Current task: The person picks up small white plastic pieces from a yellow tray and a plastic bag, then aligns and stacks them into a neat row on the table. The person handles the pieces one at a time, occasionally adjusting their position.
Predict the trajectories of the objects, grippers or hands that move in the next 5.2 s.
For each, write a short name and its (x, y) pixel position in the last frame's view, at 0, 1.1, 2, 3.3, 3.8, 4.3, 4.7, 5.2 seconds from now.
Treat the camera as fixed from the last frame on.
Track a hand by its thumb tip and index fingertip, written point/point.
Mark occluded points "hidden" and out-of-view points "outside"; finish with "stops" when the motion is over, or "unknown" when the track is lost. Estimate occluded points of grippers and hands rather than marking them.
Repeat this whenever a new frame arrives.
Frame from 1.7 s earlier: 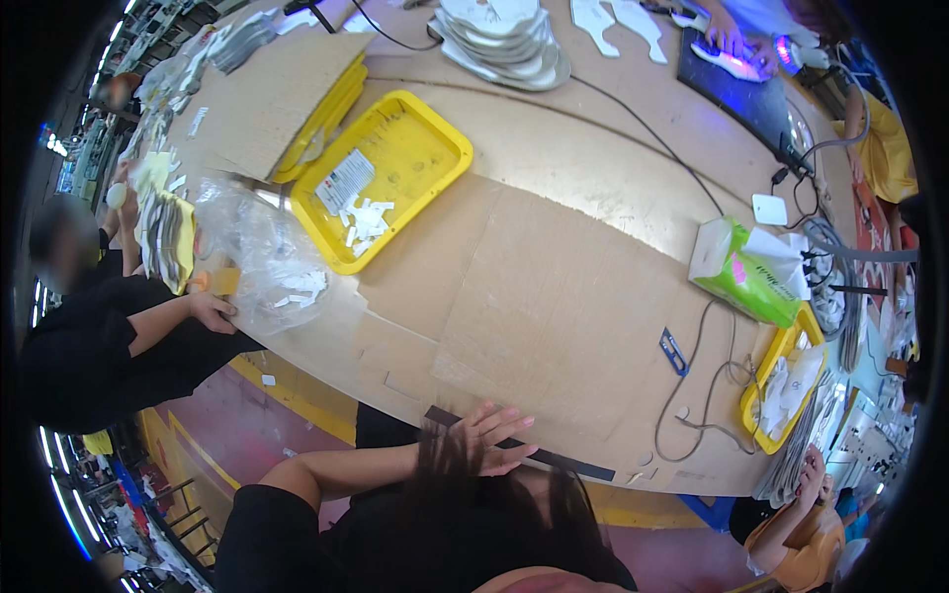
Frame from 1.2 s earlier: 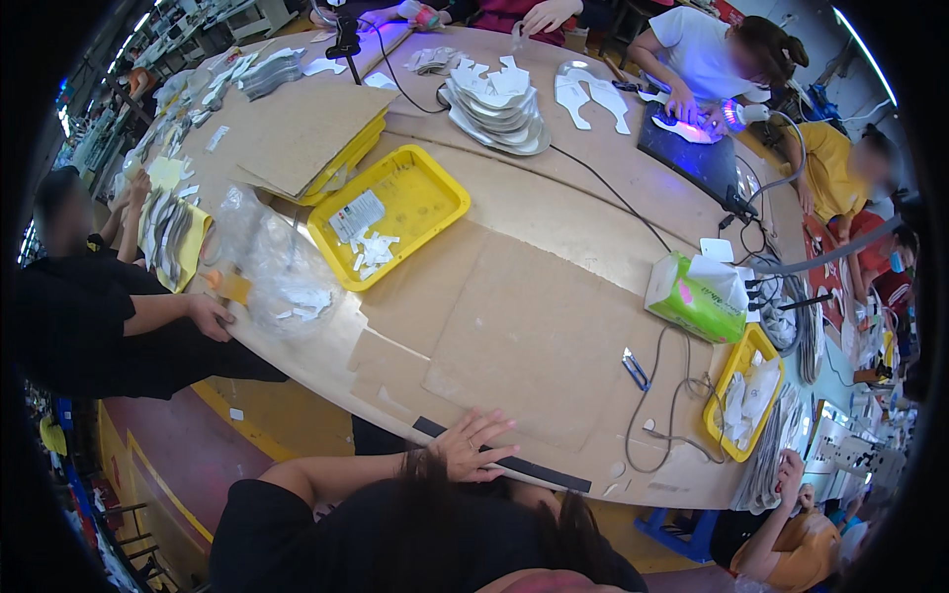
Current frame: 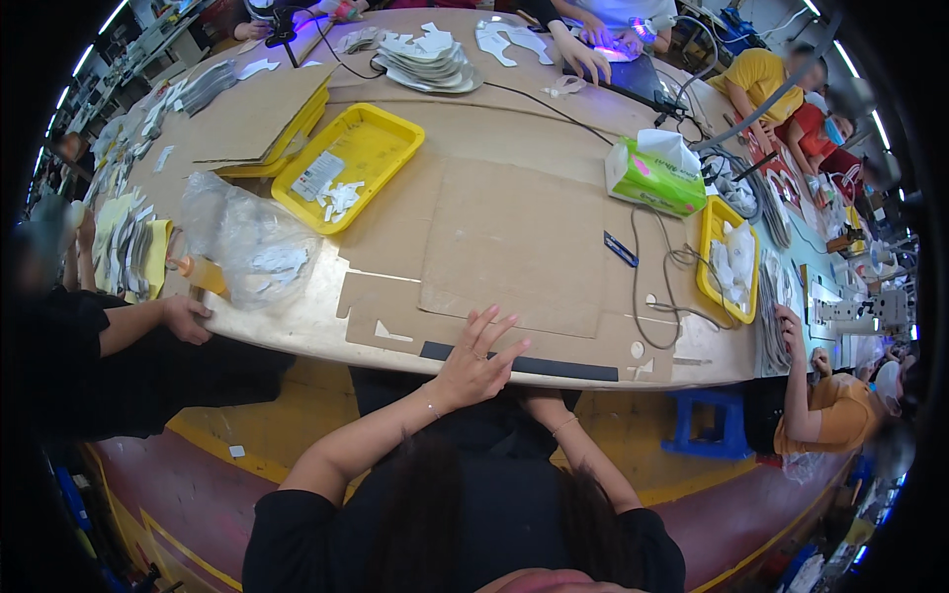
left hand: (506, 360)/(527, 341) (522, 133)/(521, 121) (554, 118)/(548, 108) (546, 112)/(544, 107) (514, 192)/(513, 172) (522, 189)/(521, 170) stops
right hand: (509, 382)/(513, 360) (572, 115)/(575, 116) (565, 111)/(568, 112) (578, 131)/(583, 114) (510, 141)/(507, 136) (451, 57)/(469, 72) (459, 82)/(475, 79) (459, 71)/(471, 69)

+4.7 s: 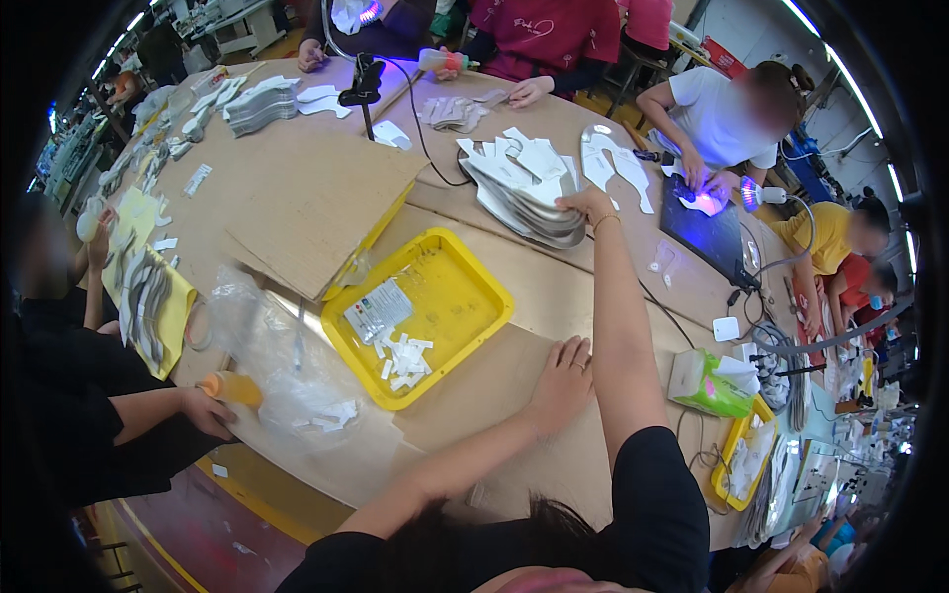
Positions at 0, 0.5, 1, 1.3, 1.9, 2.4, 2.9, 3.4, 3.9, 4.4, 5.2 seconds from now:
stack of white shoe upper cutouts: (523, 185) (523, 186) (684, 298) (681, 450) (715, 479) (729, 481) (728, 480) (748, 440) (765, 422) (761, 417) (766, 392)
translucent U-shaped trim piece: (664, 262) (664, 262) (664, 262) (664, 262) (664, 262) (664, 262) (664, 262) (640, 255) (628, 253) (634, 258) (592, 260)
black power cable with inline switch: (648, 292) (648, 292) (648, 292) (581, 238) (625, 250) (626, 316) (568, 309) stops
left hand: (595, 379)/(593, 354) (591, 378)/(592, 352) (525, 261)/(522, 257) (497, 178)/(486, 162) (539, 217)/(530, 203) (617, 308)/(606, 302) (642, 269)/(634, 252) (613, 274)/(601, 263) (616, 232)/(623, 230) (623, 236)/(621, 236) (588, 236)/(585, 240)
right hand: (550, 206)/(566, 201) (558, 201)/(568, 196) (740, 357)/(748, 310) (725, 514)/(741, 468) (741, 544)/(760, 504) (751, 549)/(768, 514) (749, 548)/(766, 514) (777, 508)/(792, 473) (791, 490)/(801, 463) (790, 485)/(799, 459) (803, 459)/(812, 437)

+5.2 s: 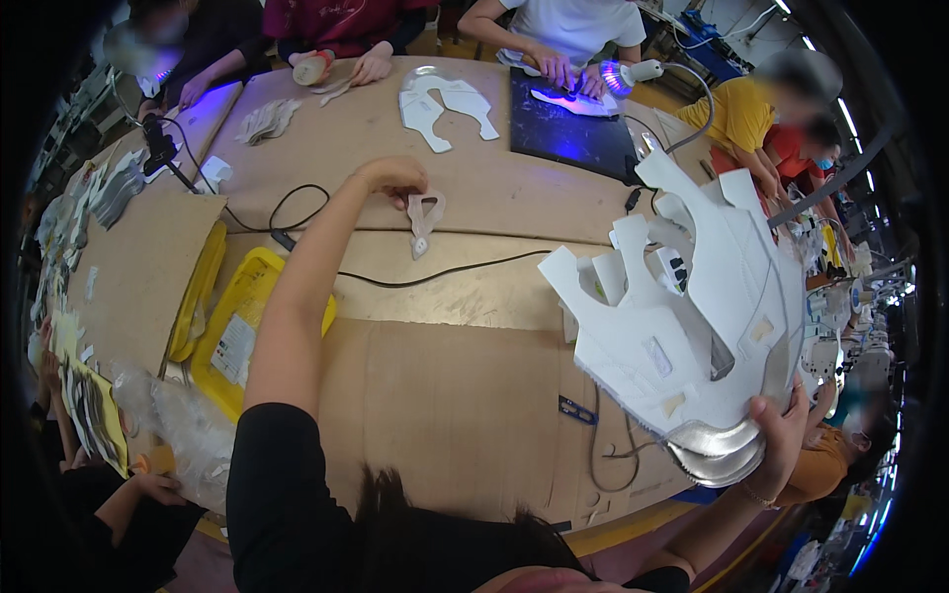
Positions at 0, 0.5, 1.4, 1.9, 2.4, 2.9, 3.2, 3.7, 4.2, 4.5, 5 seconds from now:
stack of white shoe upper cutouts: (685, 314) (573, 160) (587, 208) stops
translucent U-shaped trim piece: (424, 216) (444, 209) (479, 227) (463, 226) (435, 214) (431, 199) stops
left hand: (424, 190)/(423, 195) (440, 173)/(445, 182) (465, 183)/(470, 193) (453, 190)/(458, 200) (427, 185)/(428, 192) (424, 171)/(423, 176) (426, 170)/(426, 175) (426, 171)/(426, 155) (429, 168)/(424, 149) (429, 152)/(422, 147) (405, 122)/(405, 145)
right hand: (761, 395)/(774, 353) (631, 182)/(628, 175) (493, 249)/(492, 245) (503, 220)/(507, 216) (454, 224)/(460, 211) (459, 208)/(462, 199) (476, 207)/(473, 196) (466, 195)/(459, 179) (452, 181)/(445, 165) (454, 173)/(449, 157) (477, 176)/(477, 151)

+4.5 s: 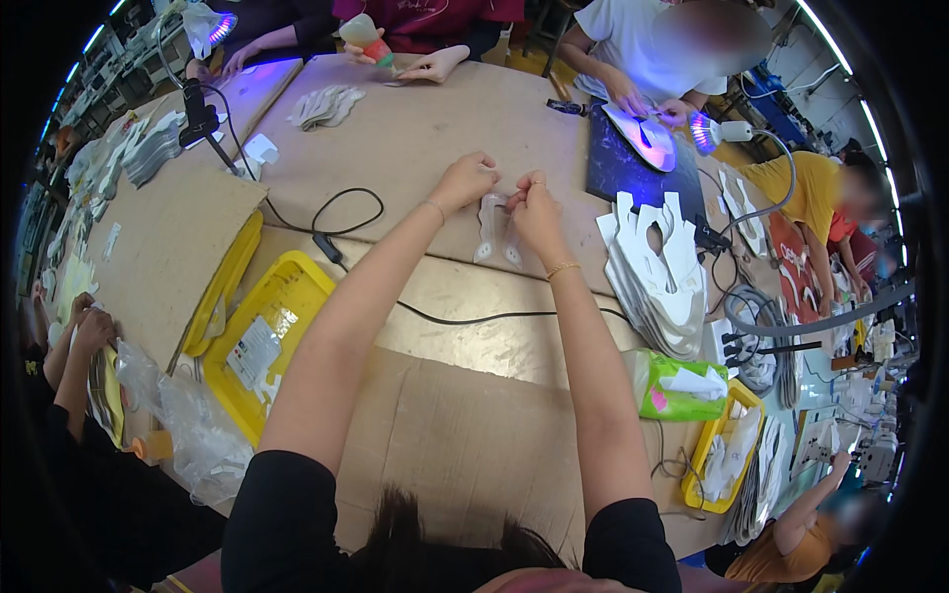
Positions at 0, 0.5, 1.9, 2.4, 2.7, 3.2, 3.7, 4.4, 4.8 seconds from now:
left hand: (498, 175)/(491, 167) (479, 138)/(472, 161) (467, 457)/(456, 423) (390, 427)/(396, 409) (386, 489)/(385, 472) (399, 526)/(398, 507) (300, 501)/(299, 488) (247, 449)/(234, 429) (244, 436)/(234, 418)
right hand: (521, 204)/(520, 186) (545, 211)/(549, 183) (508, 421)/(513, 396) (542, 418)/(548, 398) (511, 448)/(508, 438) (490, 500)/(489, 483) (480, 512)/(478, 503) (481, 527)/(478, 521) (479, 533)/(474, 528)

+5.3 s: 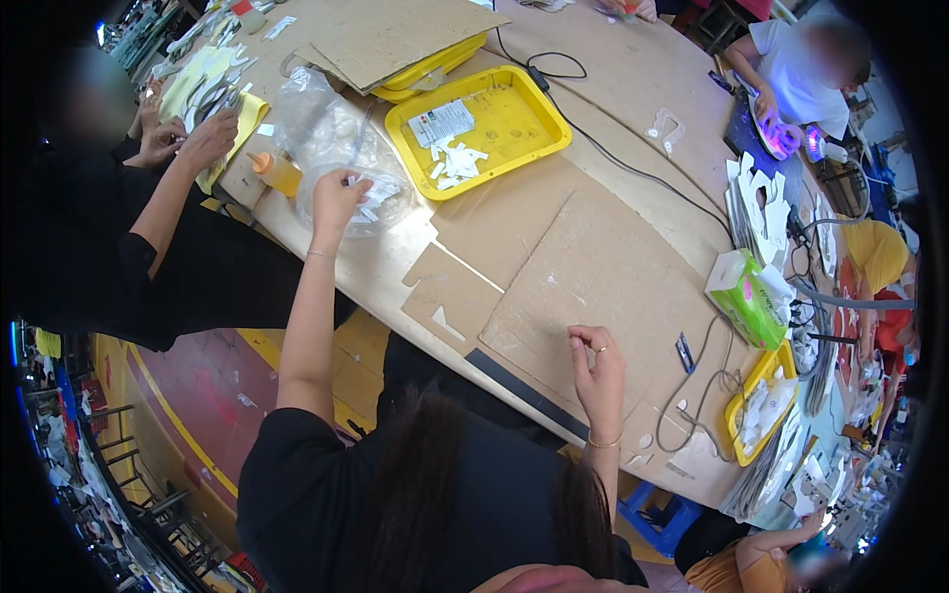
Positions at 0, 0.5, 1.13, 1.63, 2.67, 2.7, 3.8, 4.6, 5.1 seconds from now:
handful of small white plastic strips: (360, 188) (360, 185) (400, 218) (546, 293) (560, 306) (562, 306) (569, 287) (569, 274) (566, 282)
small white plastic strip: hidden hidden hidden hidden hidden hidden (600, 312) (615, 293) (617, 278)
left hand: (369, 183)/(361, 182) (360, 173)/(356, 166) (395, 213)/(399, 203) (541, 295)/(549, 290) (561, 316)/(561, 311) (563, 314)/(563, 309) (567, 291)/(569, 288) (563, 278)/(572, 273) (557, 283)/(566, 280)
right hand: (578, 338)/(576, 331) (572, 341)/(570, 335) (553, 333)/(550, 327) (560, 318)/(564, 311) (573, 327)/(575, 318) (575, 326)/(577, 318) (606, 314)/(608, 305) (622, 298)/(619, 294) (623, 289)/(622, 280)

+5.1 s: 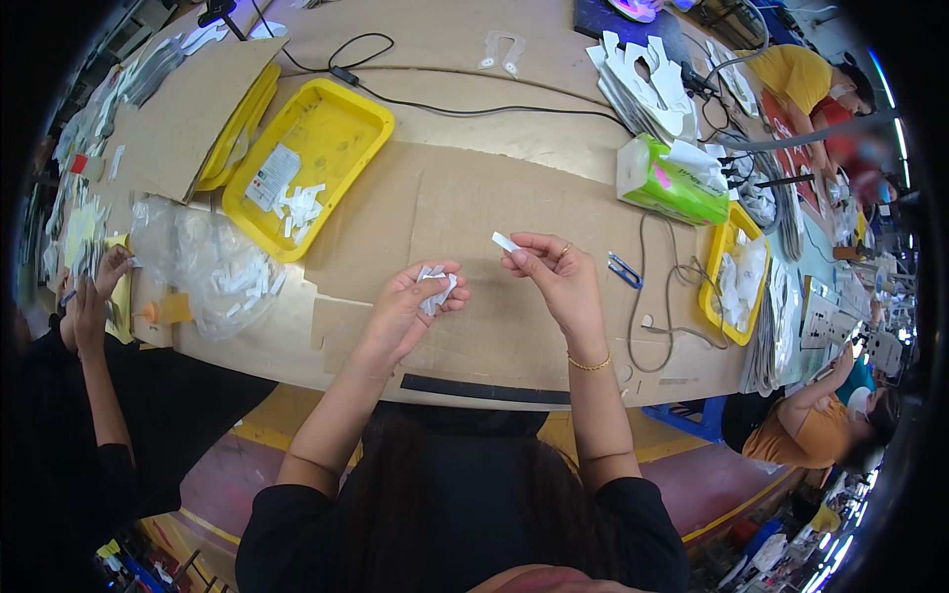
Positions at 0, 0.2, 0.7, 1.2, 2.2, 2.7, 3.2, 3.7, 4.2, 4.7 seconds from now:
handful of small white plastic strips: (434, 289) (429, 287) (418, 280) (405, 242) (419, 202) (422, 201) (418, 204) (416, 235) (413, 244) (415, 230)
small white plastic strip: (504, 242) (502, 239) (472, 207) (440, 181) stops
small white plastic strip: hidden hidden hidden hidden hidden hidden (416, 189) (419, 212) (442, 206) (439, 183)
left hand: (445, 277)/(455, 268) (438, 275)/(448, 267) (433, 267)/(438, 262) (415, 224)/(426, 223) (426, 191)/(438, 188) (431, 189)/(439, 184) (427, 189)/(435, 182) (420, 219)/(435, 205) (418, 223)/(432, 214) (419, 205)/(432, 199)
right hand: (516, 249)/(513, 238) (513, 244)/(512, 239) (485, 204)/(482, 203) (447, 176)/(449, 176) (446, 177)/(453, 173) (485, 190)/(466, 173) (482, 199)/(455, 177) (441, 205)/(438, 192) (459, 198)/(459, 199) (455, 182)/(454, 186)

